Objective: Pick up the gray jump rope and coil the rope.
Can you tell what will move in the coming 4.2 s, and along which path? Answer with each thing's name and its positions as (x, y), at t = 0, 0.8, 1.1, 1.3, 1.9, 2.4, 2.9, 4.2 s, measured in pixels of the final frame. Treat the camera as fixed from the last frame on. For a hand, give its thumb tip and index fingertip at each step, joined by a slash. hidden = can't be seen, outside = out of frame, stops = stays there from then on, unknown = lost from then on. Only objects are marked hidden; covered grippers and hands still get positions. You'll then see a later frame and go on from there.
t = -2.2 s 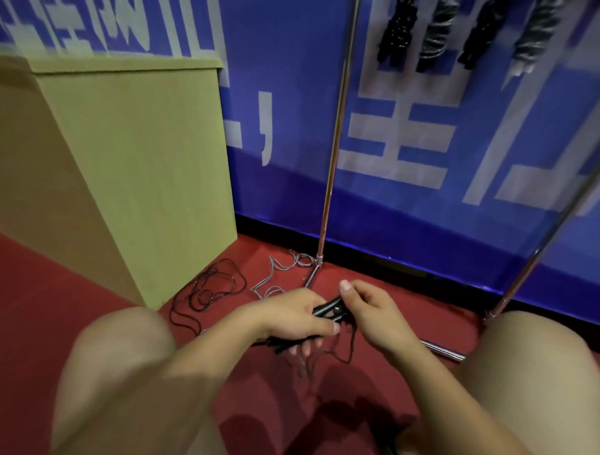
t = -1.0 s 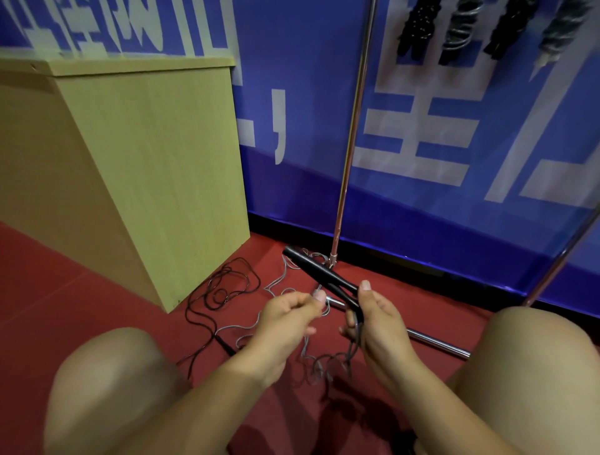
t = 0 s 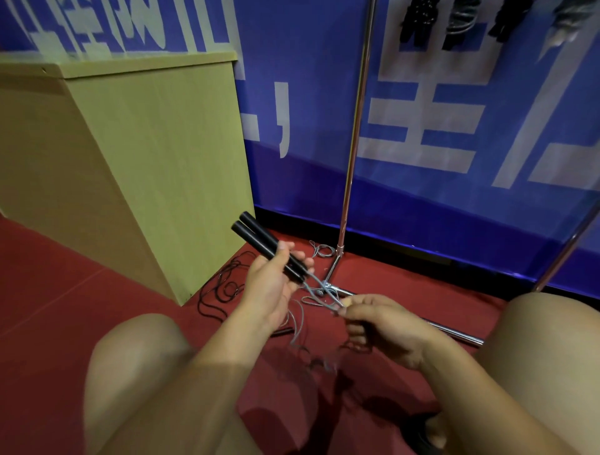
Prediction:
gray jump rope with black handles: (279, 255) (333, 305) (340, 303) (344, 316) (337, 296) (308, 279) (347, 320) (313, 286)
left hand: (285, 243)/(295, 247) (328, 318)/(328, 325) (339, 303)/(334, 320) (347, 297)/(346, 341) (347, 299)/(350, 308) (315, 283)/(309, 282) (354, 328)/(344, 326) (311, 290)/(301, 300)
right hand: (334, 318)/(338, 317) (397, 269)/(399, 268) (395, 263)/(391, 267) (390, 262)/(386, 267) (359, 288)/(366, 309) (353, 304)/(366, 315) (373, 278)/(370, 288) (357, 295)/(368, 309)

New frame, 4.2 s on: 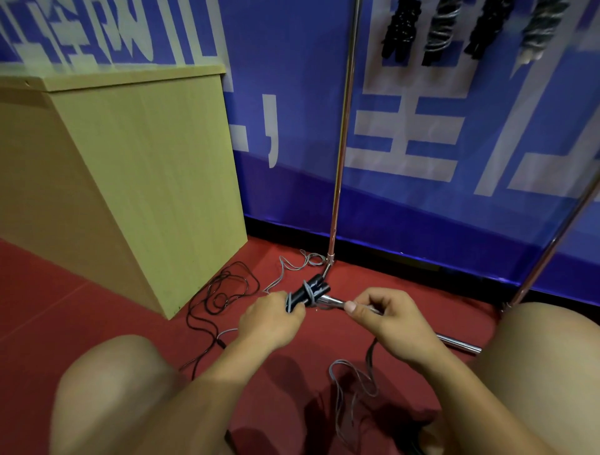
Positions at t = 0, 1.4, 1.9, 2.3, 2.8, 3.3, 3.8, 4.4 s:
gray jump rope with black handles: (302, 296) (305, 281) (309, 306) (343, 347) (338, 320) (297, 269) (317, 313) (344, 332)
left hand: (301, 300)/(290, 311) (307, 292)/(306, 296) (305, 314)/(298, 315) (338, 359)/(325, 355) (330, 333)/(334, 337) (299, 285)/(302, 286) (309, 323)/(308, 321) (332, 342)/(336, 344)
right hand: (345, 305)/(356, 318) (329, 327)/(320, 323) (334, 323)/(336, 324) (344, 305)/(352, 307) (357, 308)/(356, 304) (347, 297)/(355, 321) (344, 309)/(342, 313) (348, 307)/(357, 305)

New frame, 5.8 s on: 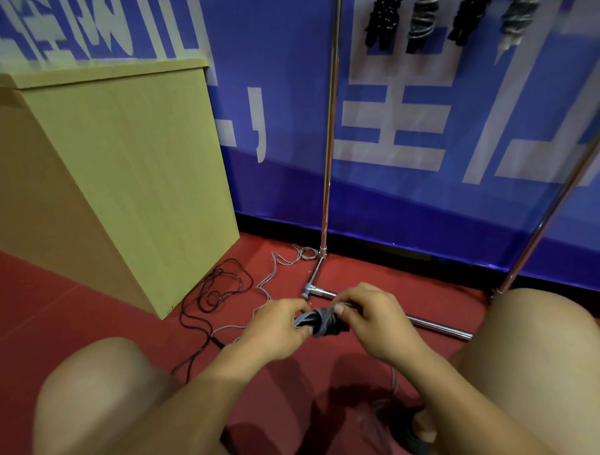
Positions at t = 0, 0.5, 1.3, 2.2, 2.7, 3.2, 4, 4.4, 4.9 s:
gray jump rope with black handles: (317, 322) (337, 331) (295, 268) (336, 344) (328, 293) (298, 266) (328, 342) (344, 343) (330, 283)
left hand: (310, 326)/(310, 316) (321, 333)/(325, 332) (290, 282)/(283, 280) (319, 346)/(319, 343) (312, 310)/(326, 300) (293, 282)/(292, 282) (314, 342)/(311, 331) (318, 343)/(325, 339) (318, 303)/(322, 292)
right hand: (336, 307)/(331, 306) (335, 304)/(339, 301) (324, 307)/(323, 315) (331, 305)/(337, 306) (343, 300)/(347, 308) (331, 308)/(337, 330) (331, 308)/(331, 313) (342, 295)/(359, 300) (338, 298)/(338, 313)

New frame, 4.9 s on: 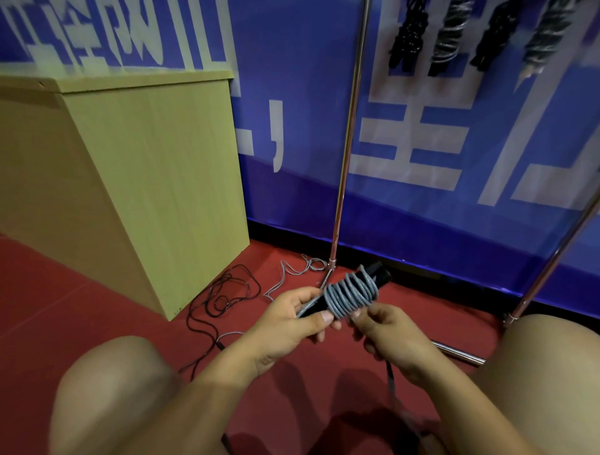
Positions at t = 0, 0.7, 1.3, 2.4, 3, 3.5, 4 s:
gray jump rope with black handles: (345, 296) (320, 293) (324, 308) (357, 341) (324, 299) (326, 339) (357, 352)
left hand: (333, 315)/(337, 304) (311, 306)/(300, 306) (310, 316)/(299, 314) (328, 336)/(334, 339) (303, 305)/(303, 310) (316, 333)/(304, 334) (331, 328)/(336, 328)
right hand: (352, 312)/(351, 326) (338, 329)/(354, 344) (338, 341)/(350, 352) (347, 324)/(361, 326) (320, 357)/(313, 339) (342, 322)/(350, 327) (346, 306)/(350, 332)

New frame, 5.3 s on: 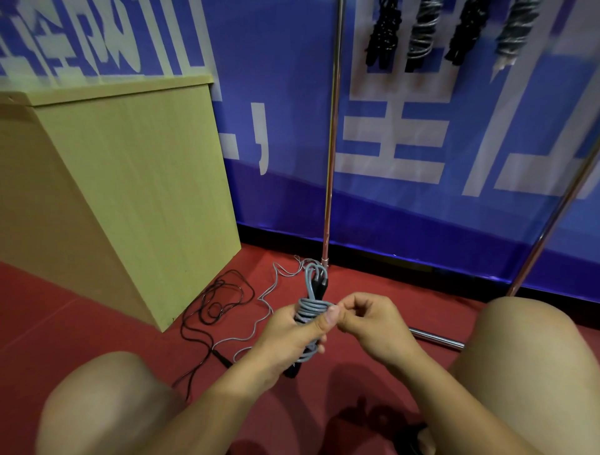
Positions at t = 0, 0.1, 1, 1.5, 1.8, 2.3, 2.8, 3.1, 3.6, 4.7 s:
gray jump rope with black handles: (309, 321) (309, 322) (316, 325) (308, 330) (305, 335) (300, 336) (308, 337) (311, 333) (306, 356) (331, 311)
left hand: (339, 309)/(336, 318) (343, 318)/(337, 323) (320, 308)/(314, 284) (331, 309)/(325, 296) (333, 315)/(331, 303) (326, 307)/(336, 302) (323, 305)/(325, 314) (311, 297)/(326, 307) (328, 307)/(334, 311) (352, 263)/(349, 289)
right hand: (326, 308)/(334, 318) (323, 310)/(327, 316) (328, 322)/(329, 323) (324, 330)/(328, 344) (320, 327)/(325, 345) (342, 290)/(338, 310) (348, 301)/(349, 289) (340, 303)/(346, 289) (336, 310)/(328, 288) (375, 248)/(380, 263)

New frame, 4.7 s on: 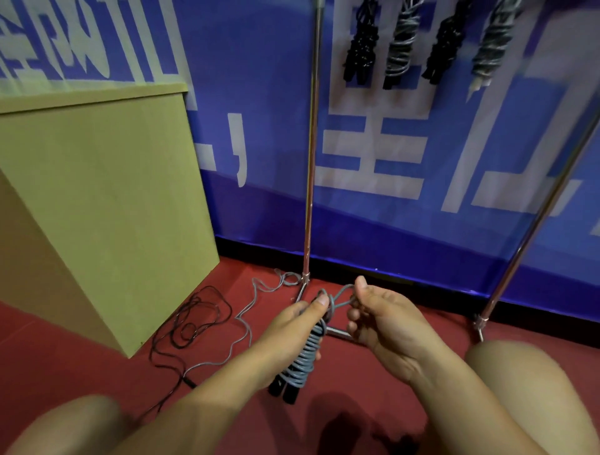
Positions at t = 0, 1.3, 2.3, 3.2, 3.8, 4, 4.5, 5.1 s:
gray jump rope with black handles: (305, 349) outside hidden hidden hidden hidden hidden (589, 42)
gray jump rope with black handles: (244, 313) (244, 313) (244, 313) (243, 330) (245, 335) (249, 317) (293, 335) (314, 336)
left hand: (327, 294)/(325, 321) outside/(528, 34) (234, 338)/(233, 355) (220, 386)/(212, 400) (245, 371)/(250, 372) (259, 340)/(261, 340) (283, 360)/(287, 365) (299, 332)/(274, 314)
right hand: (352, 279)/(356, 297) outside (295, 301)/(300, 308) (253, 389)/(256, 377) (254, 377)/(249, 381) (262, 350)/(259, 357) (323, 285)/(306, 296) (344, 348)/(352, 380)

